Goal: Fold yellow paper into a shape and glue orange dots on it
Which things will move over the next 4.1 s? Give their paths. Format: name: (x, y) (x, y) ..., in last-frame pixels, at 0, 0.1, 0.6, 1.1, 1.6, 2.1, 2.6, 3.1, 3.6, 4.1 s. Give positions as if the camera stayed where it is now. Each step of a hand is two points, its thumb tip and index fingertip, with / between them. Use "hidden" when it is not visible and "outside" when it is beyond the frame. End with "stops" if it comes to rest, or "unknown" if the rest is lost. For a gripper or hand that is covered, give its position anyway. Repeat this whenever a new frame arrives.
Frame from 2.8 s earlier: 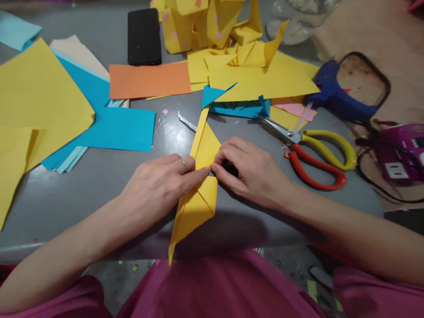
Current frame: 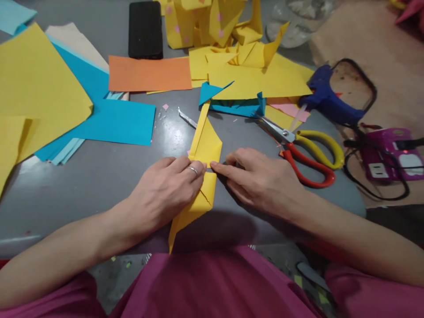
folded yellow paper with pointed ends: (200, 171) (200, 171) (198, 169) (192, 163) (183, 176) (165, 171) (164, 178) (160, 180) (164, 182) (162, 185)
left hand: (195, 174)/(199, 171) (193, 174)/(197, 173) (185, 173)/(193, 169) (178, 164)/(192, 155) (166, 196)/(170, 191) (160, 189)/(160, 192) (147, 189)/(148, 192) (150, 191)/(154, 191) (144, 195)/(146, 199) (142, 193)/(143, 194)
right hand: (225, 174)/(212, 167) (227, 175)/(213, 166) (231, 177)/(212, 164) (218, 174)/(205, 166) (200, 183)/(198, 174) (173, 183)/(177, 177) (168, 179)/(165, 180) (158, 179)/(162, 174) (163, 174)/(162, 171) (156, 178)/(164, 174)

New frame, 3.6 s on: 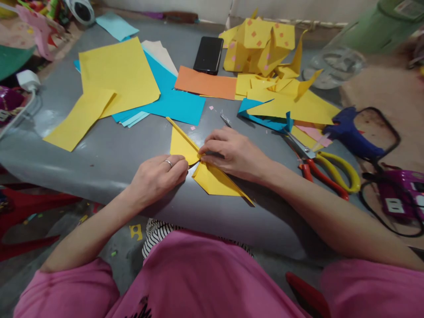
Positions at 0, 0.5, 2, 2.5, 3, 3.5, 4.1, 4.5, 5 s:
left hand: (183, 165)/(181, 171) (184, 162)/(181, 165) (181, 162)/(179, 164) (183, 160)/(177, 166) (180, 159)/(177, 160) stops
right hand: (202, 155)/(199, 154) (195, 156)/(198, 158) (191, 158)/(193, 160) (192, 157)/(193, 162) (194, 156)/(193, 158) (201, 154)/(195, 157) (200, 156)/(196, 159) stops

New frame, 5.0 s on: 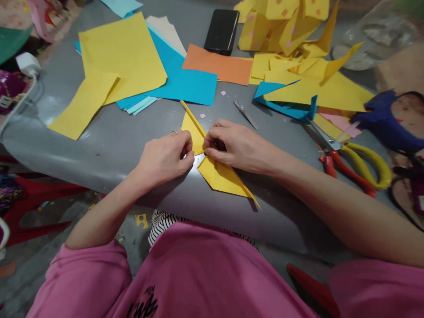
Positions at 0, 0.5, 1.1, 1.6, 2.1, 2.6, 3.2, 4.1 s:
folded yellow paper with pointed ends: (206, 155) (206, 156) (204, 154) (209, 158) (207, 156) (206, 154) (208, 154) (229, 107)
left hand: (189, 151)/(186, 152) (189, 151)/(186, 151) (184, 162)/(194, 151) (180, 162)/(193, 153) (189, 169)/(193, 155) (189, 170)/(194, 156) (193, 152)/(196, 149) (220, 115)/(218, 107)
right hand: (208, 148)/(206, 149) (209, 154)/(200, 156) (211, 154)/(199, 155) (227, 146)/(201, 150) (221, 153)/(205, 152) (216, 153)/(207, 154) (224, 153)/(209, 150) (248, 96)/(242, 117)

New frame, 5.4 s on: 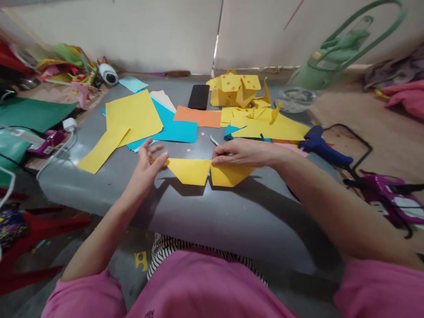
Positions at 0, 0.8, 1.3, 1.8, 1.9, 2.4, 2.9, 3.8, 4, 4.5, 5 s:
folded yellow paper with pointed ends: (209, 170) (210, 177) (218, 147) (209, 171) stops
left hand: (169, 151)/(160, 138) (188, 173)/(193, 158) (199, 141)/(203, 137) (207, 178)/(210, 180) (205, 182)/(209, 183) (211, 193)/(211, 174) (206, 190)/(209, 178) (207, 187)/(207, 182) stops
right hand: (212, 162)/(222, 167) (233, 175)/(237, 174) (254, 155)/(255, 164) (233, 215)/(228, 181) (234, 201)/(228, 171) (222, 185)/(215, 175) (224, 200)/(213, 198) (215, 182)/(213, 173) (216, 179)/(211, 168) (212, 180)/(207, 164) (212, 180)/(206, 166)

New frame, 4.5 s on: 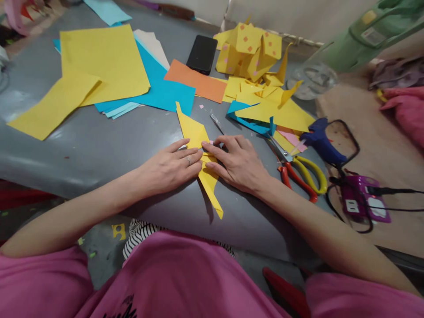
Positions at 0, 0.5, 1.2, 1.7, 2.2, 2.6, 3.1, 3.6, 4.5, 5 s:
folded yellow paper with pointed ends: (201, 155) (201, 153) (199, 155) (200, 154) (203, 153) (200, 155) (204, 146) (205, 148) (204, 150) (200, 146)
left hand: (197, 168)/(200, 166) (199, 168)/(197, 167) (197, 171)/(197, 164) (197, 169)/(193, 166) (197, 169)/(192, 167) (194, 171)/(193, 166) (194, 173)/(190, 177) (193, 170)/(188, 175) (192, 177)/(192, 178) (196, 178)/(191, 179)
right hand: (206, 164)/(203, 144) (207, 163)/(200, 146) (195, 168)/(203, 158) (209, 175)/(203, 155) (217, 184)/(207, 170) (205, 188)/(200, 186) (204, 177)/(203, 171) (221, 175)/(221, 179) (210, 177)/(212, 178) (207, 177)/(212, 178)

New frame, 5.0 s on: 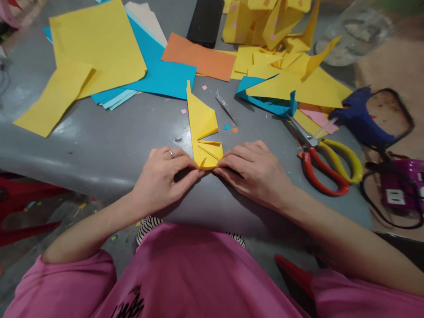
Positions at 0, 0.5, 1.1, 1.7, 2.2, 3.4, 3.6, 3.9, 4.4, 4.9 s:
folded yellow paper with pointed ends: (204, 134) (208, 133) (208, 132) (216, 124) (227, 120) (224, 112) stops
left hand: (200, 169)/(196, 171) (193, 160)/(187, 165) (196, 160)/(202, 150) (206, 136)/(209, 140) (244, 106)/(227, 112) (253, 96)/(235, 103) (255, 96)/(230, 101) (253, 95)/(228, 103) (266, 94)/(250, 106) (259, 97)/(250, 106)
right hand: (214, 168)/(219, 168) (212, 166)/(219, 168) (226, 168)/(216, 164) (230, 148)/(224, 149) (248, 128)/(241, 137) (249, 129)/(249, 135) (250, 128)/(249, 133) (251, 126)/(249, 132) (270, 109)/(258, 127) (257, 122)/(253, 124)

